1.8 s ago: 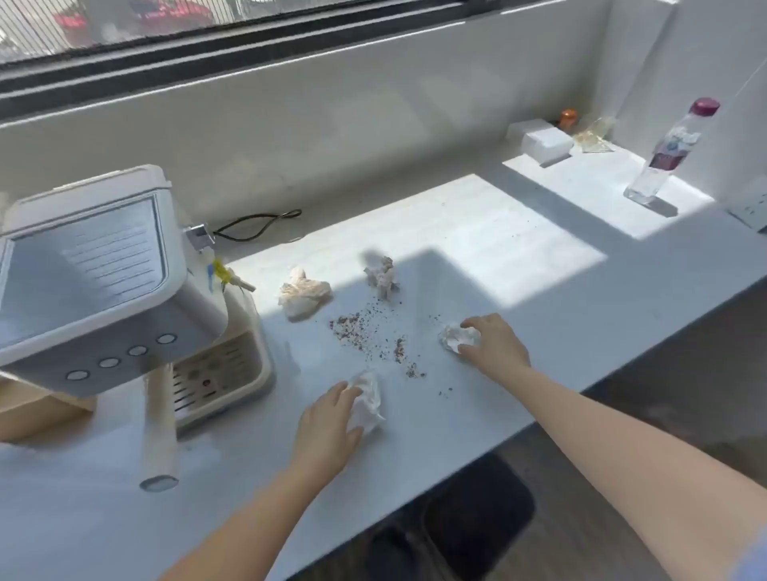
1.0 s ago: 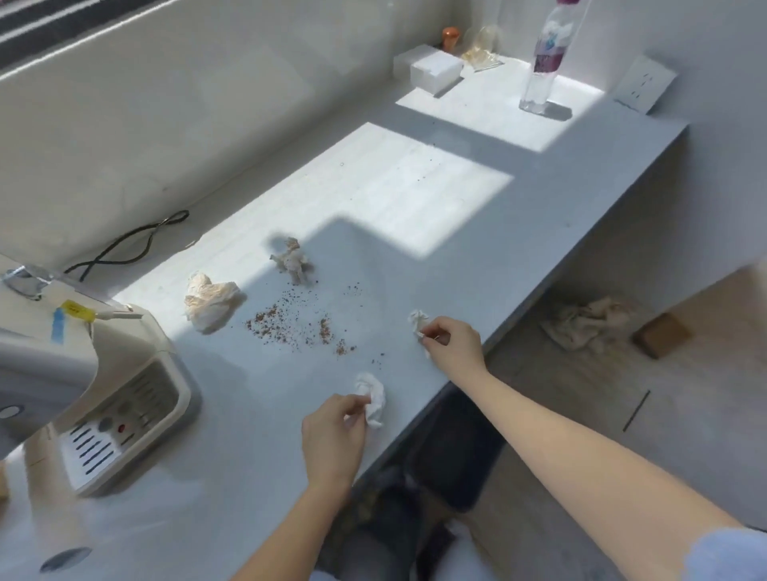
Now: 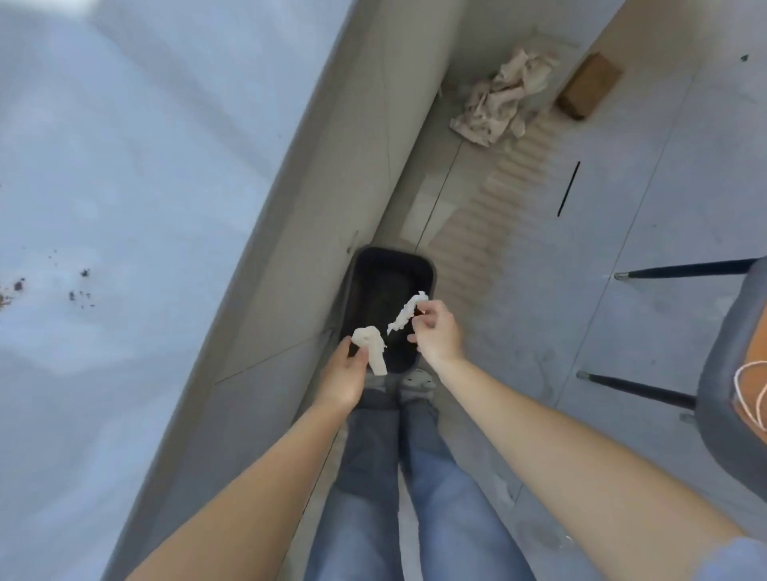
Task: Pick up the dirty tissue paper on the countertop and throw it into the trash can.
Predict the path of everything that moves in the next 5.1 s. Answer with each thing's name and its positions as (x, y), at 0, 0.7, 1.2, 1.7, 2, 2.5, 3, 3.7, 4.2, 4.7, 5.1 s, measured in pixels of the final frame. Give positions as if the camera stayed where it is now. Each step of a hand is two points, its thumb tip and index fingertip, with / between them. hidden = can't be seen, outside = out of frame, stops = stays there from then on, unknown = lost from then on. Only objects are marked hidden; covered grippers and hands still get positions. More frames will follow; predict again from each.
crumpled white tissue: (370, 346) (320, 420) outside hidden hidden hidden hidden hidden hidden hidden hidden
small crumpled white tissue: (407, 311) (361, 375) outside hidden hidden hidden hidden hidden hidden hidden hidden
large crumpled brown-stained tissue: outside outside outside outside outside outside outside (344, 308) hidden hidden hidden
twisted brown-stained tissue: outside outside outside outside outside outside outside (334, 187) (379, 306) hidden hidden
left hand: (365, 343)/(368, 338) (383, 264)/(342, 183) outside outside outside outside outside (293, 349)/(302, 356) (380, 355)/(349, 322) (324, 311)/(309, 272) outside
right hand: (420, 322)/(412, 313) (396, 194)/(395, 140) outside outside outside outside outside (367, 189)/(365, 191) (403, 302)/(391, 288) (364, 245)/(340, 223) (11, 148)/outside

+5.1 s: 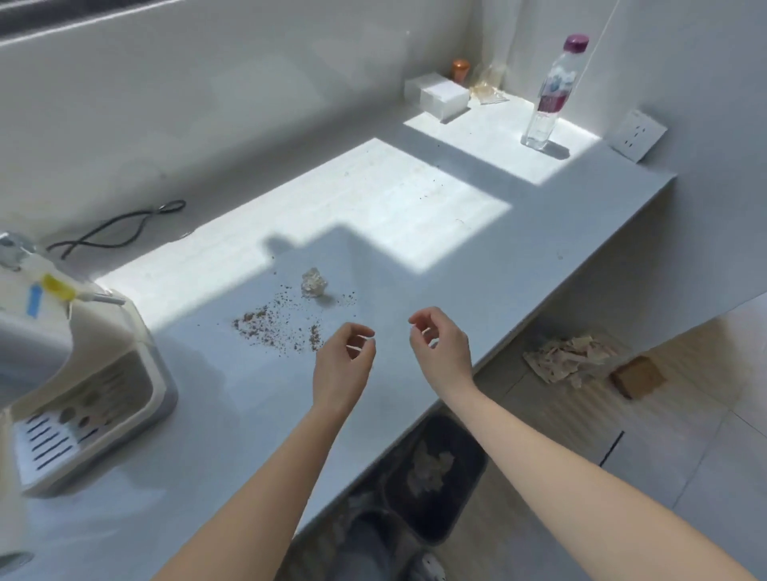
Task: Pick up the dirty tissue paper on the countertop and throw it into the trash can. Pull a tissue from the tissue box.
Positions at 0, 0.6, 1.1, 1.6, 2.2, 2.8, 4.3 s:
small stained tissue wad: (314, 283) (315, 276) (347, 270) (484, 362) (456, 484) hidden hidden
left hand: (370, 340)/(376, 336) (308, 275)/(307, 269) (332, 266)/(328, 266) (484, 372)/(472, 365) (450, 487)/(442, 471) (478, 463)/(468, 423) outside
right hand: (413, 327)/(408, 324) (315, 287)/(324, 275) (360, 274)/(355, 264) (492, 363)/(492, 354) (468, 484)/(472, 477) (487, 453)/(503, 431) outside

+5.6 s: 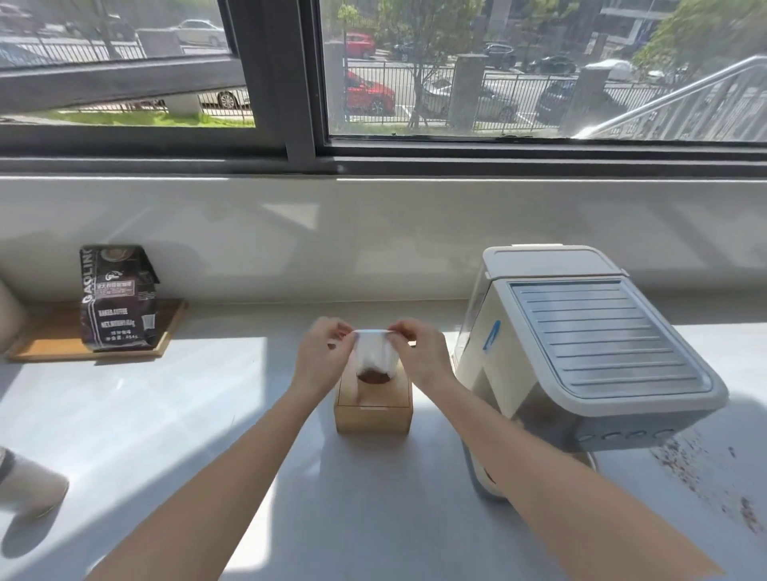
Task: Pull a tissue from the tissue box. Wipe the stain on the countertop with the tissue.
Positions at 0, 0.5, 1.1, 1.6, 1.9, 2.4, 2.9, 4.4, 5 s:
flat white tissue sheet: (374, 351) (379, 377) (367, 412) (364, 376) (360, 312) (374, 315) (517, 371) outside (704, 548)
left hand: (352, 334)/(355, 336) (349, 309)/(356, 319) (368, 370)/(367, 370) (358, 326)/(357, 328) (356, 261)/(359, 271) (362, 297)/(375, 297) (512, 348)/(524, 339) outside outside/(691, 538)
right hand: (389, 335)/(383, 335) (381, 307)/(383, 306) (381, 372)/(373, 375) (388, 327)/(375, 323) (362, 270)/(375, 251) (392, 294)/(391, 264) (558, 370)/(540, 330) outside outside

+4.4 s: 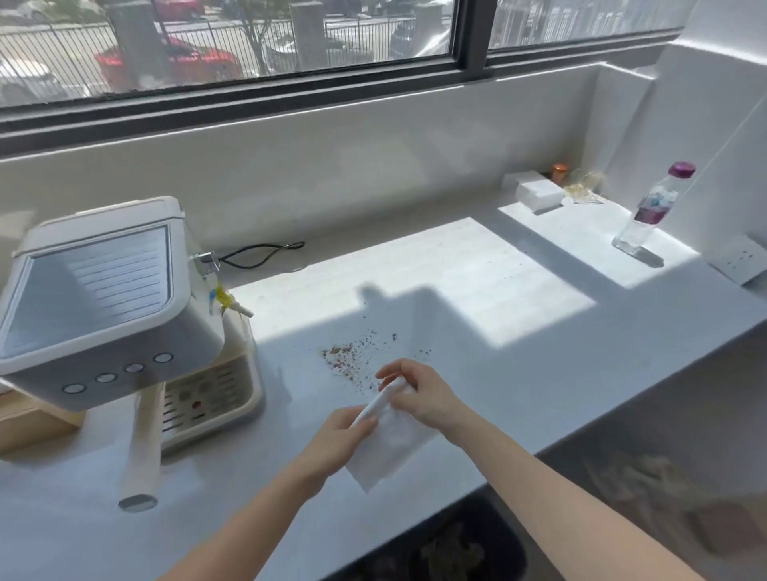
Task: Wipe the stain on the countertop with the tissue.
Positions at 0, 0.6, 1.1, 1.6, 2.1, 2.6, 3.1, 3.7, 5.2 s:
flat white tissue sheet: (387, 437) (292, 432) (341, 414) (430, 415) (364, 461) (303, 407) (340, 361) (408, 404) (397, 359)
left hand: (377, 414)/(395, 425) (297, 456)/(282, 428) (362, 412)/(346, 392) (449, 420)/(431, 394) (387, 448)/(349, 436) (319, 390)/(298, 379) (356, 356)/(350, 338) (424, 399)/(420, 376) (412, 362)/(415, 340)
right hand: (397, 399)/(377, 380) (498, 366)/(492, 342) (501, 376)/(495, 347) stops

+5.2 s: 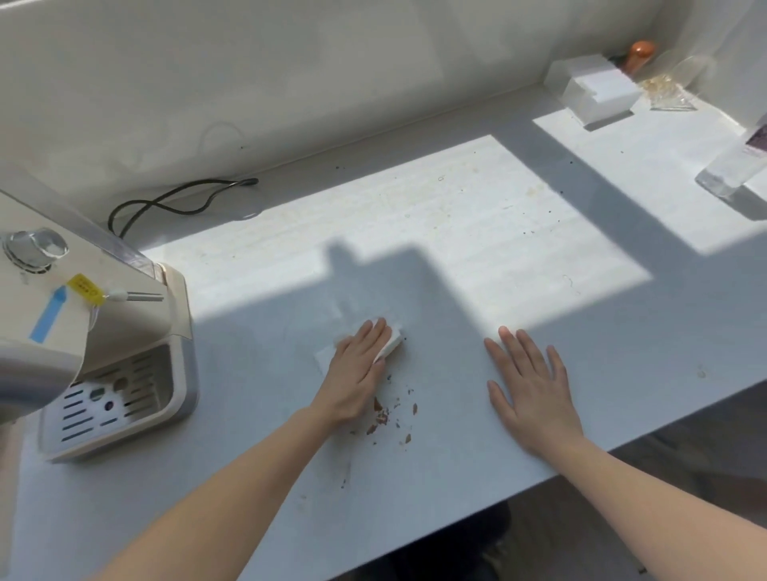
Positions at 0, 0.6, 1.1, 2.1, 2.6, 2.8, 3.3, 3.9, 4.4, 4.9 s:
flat white tissue sheet: (360, 350) (384, 427) (304, 340) (353, 327) (424, 424) (418, 427) (299, 421) (258, 409) (264, 429) (268, 408)
left hand: (379, 354)/(386, 324) (400, 437)/(412, 402) (324, 328)/(309, 306) (374, 332)/(373, 298) (436, 443)/(459, 407) (429, 428)/(445, 414) (285, 419)/(304, 406) (239, 417)/(241, 376) (291, 423)/(257, 390) (264, 430)/(267, 403)

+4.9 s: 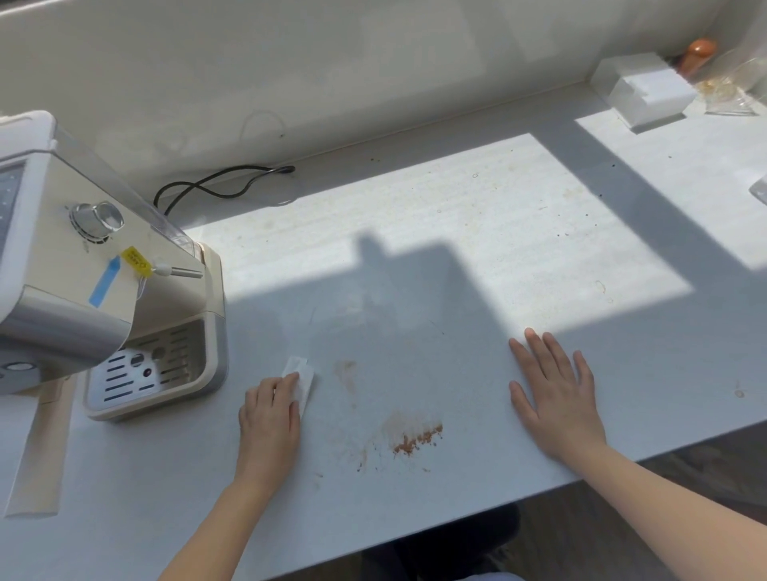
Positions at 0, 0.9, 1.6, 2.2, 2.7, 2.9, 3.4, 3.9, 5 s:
flat white tissue sheet: (292, 388) (311, 290) (399, 408) (362, 383) (275, 386) (292, 406) (417, 392) (476, 429) (433, 436)
left hand: (287, 409)/(292, 384) (327, 316)/(310, 272) (413, 474)/(410, 400) (394, 427)/(366, 370) (302, 411)/(273, 372) (322, 425)/(289, 391) (464, 419)/(413, 374) (505, 500)/(493, 419) (471, 476)/(426, 422)

